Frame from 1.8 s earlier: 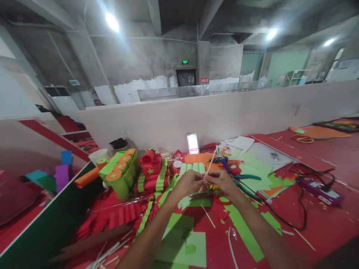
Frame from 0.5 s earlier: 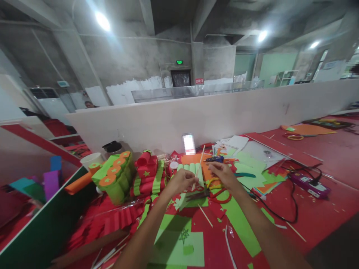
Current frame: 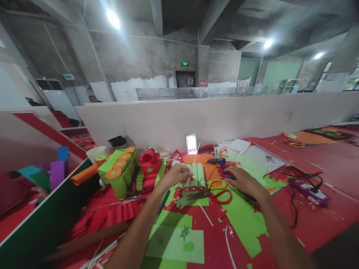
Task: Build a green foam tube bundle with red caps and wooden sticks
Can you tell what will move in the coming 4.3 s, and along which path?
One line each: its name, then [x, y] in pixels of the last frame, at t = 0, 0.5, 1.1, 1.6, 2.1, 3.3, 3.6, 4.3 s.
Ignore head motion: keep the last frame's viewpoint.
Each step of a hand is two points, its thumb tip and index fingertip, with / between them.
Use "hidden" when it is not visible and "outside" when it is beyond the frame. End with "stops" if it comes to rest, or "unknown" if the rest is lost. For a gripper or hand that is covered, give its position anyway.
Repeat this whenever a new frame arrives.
teal-handled cutting pliers: [236, 183] [236, 183] [236, 183] [237, 181] [237, 175] [203, 176] [203, 177] [202, 179]
long wooden stick: [194, 163] [187, 164] [183, 165] [184, 165] [186, 164] [187, 170] [186, 171] [183, 174]
short wooden stick: [188, 180] [188, 180] [184, 180] [185, 181] [186, 182] [184, 184] [184, 185] [184, 188]
left hand: [196, 174]/[193, 179] [195, 174]/[192, 175] [192, 173]/[188, 175] [193, 175]/[188, 174] [194, 175]/[189, 176] [192, 180]/[188, 181] [193, 182]/[189, 183] [193, 183]/[189, 183]
right hand: [225, 182]/[224, 175] [223, 193]/[211, 190] [220, 187]/[213, 186] [240, 191]/[235, 177] [238, 179]/[232, 172] [205, 182]/[201, 176] [204, 182]/[200, 179] [204, 184]/[200, 180]

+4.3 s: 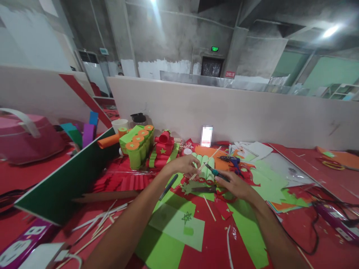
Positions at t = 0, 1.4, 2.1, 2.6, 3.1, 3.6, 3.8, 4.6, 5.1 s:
teal-handled cutting pliers: [217, 173] [224, 166] [209, 179] [208, 175] [233, 172] [238, 185] [247, 195] stops
long wooden stick: [205, 164] [226, 155] [226, 155] hidden hidden hidden hidden hidden hidden
short wooden stick: [210, 208] [210, 208] [210, 208] [210, 208] [210, 208] [210, 208] [210, 208] [206, 195] [193, 216]
short wooden stick: [194, 176] hidden hidden hidden hidden [177, 198] [178, 199] [181, 200] [181, 200]
left hand: [204, 174]/[200, 174] [184, 179]/[180, 177] [200, 180]/[208, 168] [201, 174]/[210, 164] [192, 175]/[194, 168] [186, 195]/[189, 190] [187, 194]/[190, 190] [172, 206]/[171, 201] [177, 189]/[175, 186]
right hand: [216, 179]/[210, 174] [223, 170]/[218, 164] [207, 184]/[208, 183] [206, 178]/[207, 180] [231, 176]/[234, 172] [233, 189]/[235, 183] [210, 206]/[212, 201] [204, 191]/[204, 190] [196, 208]/[192, 201]

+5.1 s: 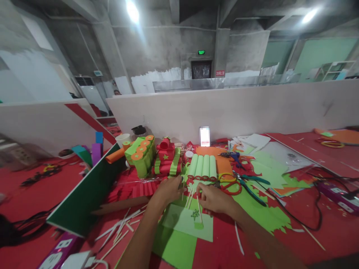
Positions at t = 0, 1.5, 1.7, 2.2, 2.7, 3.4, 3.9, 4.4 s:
long wooden stick: hidden [201, 185] [203, 185] [205, 191] [208, 191] [214, 177] [212, 179] [209, 183]
short wooden stick: [188, 199] [189, 199] [189, 192] [197, 186] [201, 185] [197, 175] stops
left hand: [183, 189]/[181, 187] [190, 193]/[187, 194] [190, 194]/[189, 197] [202, 181]/[199, 182] [207, 181]/[202, 182] [202, 178]/[197, 173] [200, 176]/[192, 173] [199, 181]/[190, 176]
right hand: [203, 204]/[198, 198] [202, 173]/[203, 174] [201, 176]/[202, 173] [202, 177]/[200, 170] [203, 178]/[203, 174] [211, 167]/[212, 167] [206, 172]/[209, 171] [205, 174]/[207, 173]

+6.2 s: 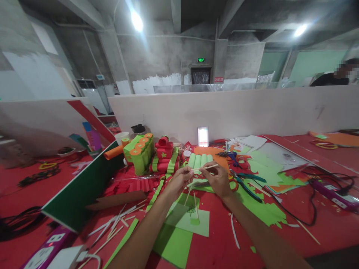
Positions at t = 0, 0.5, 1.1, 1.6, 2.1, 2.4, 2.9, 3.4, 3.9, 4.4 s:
long wooden stick: [206, 167] [204, 169] [205, 167] [203, 169] [201, 171] [201, 173] stops
short wooden stick: [196, 171] [195, 175] [182, 161] [196, 177] stops
left hand: [196, 173]/[193, 175] [197, 173]/[193, 177] [181, 170]/[183, 166] [199, 177]/[199, 177] [204, 179]/[203, 181] [205, 178]/[203, 181] [205, 179]/[204, 181] [205, 178]/[204, 180] [205, 179]/[203, 182] [206, 178]/[206, 181]
right hand: [202, 170]/[203, 170] [201, 171]/[201, 172] [204, 166]/[205, 163] [201, 169]/[202, 167] [201, 172]/[202, 172] [201, 172]/[202, 172] [200, 172]/[200, 173] stops

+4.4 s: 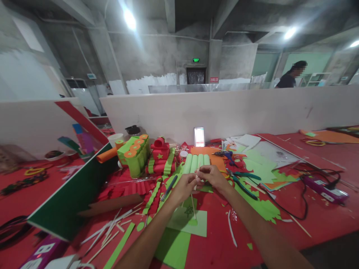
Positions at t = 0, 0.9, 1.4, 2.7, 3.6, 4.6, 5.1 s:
teal-handled cutting pliers: [240, 180] [240, 180] [240, 180] [240, 180] [240, 177] [209, 175] [209, 176]
long wooden stick: [196, 174] [189, 180] [191, 180] [194, 177] [191, 177] [192, 179] [192, 180]
short wooden stick: [195, 179] [179, 162] [183, 168] [192, 185] [189, 184] [189, 186] [190, 188]
left hand: [203, 179]/[203, 181] [184, 166]/[184, 169] [188, 171]/[188, 174] [199, 183]/[198, 186] [196, 178]/[194, 183] [196, 179]/[196, 184] [198, 181]/[198, 186]
right hand: [197, 174]/[197, 175] [195, 182]/[193, 182] [197, 183]/[194, 183] [197, 177]/[196, 178] [241, 183]/[238, 172] [209, 180]/[206, 175] [208, 181]/[205, 175]

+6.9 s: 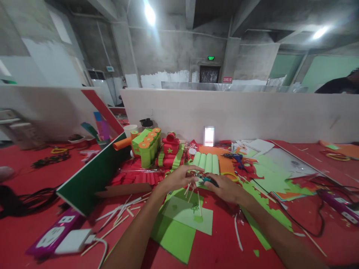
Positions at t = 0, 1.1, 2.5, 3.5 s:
teal-handled cutting pliers: [208, 179] [241, 176] [249, 181] [249, 181]
long wooden stick: [192, 191] [193, 191] hidden [205, 179]
short wooden stick: [187, 189] [190, 188] [192, 184] [202, 183]
left hand: [200, 180]/[205, 172] [201, 178]/[203, 171] [192, 189]/[189, 192] [206, 178]/[202, 183]
right hand: [205, 184]/[204, 180] [238, 178]/[243, 172] [205, 177]/[203, 167] [204, 179]/[204, 177]

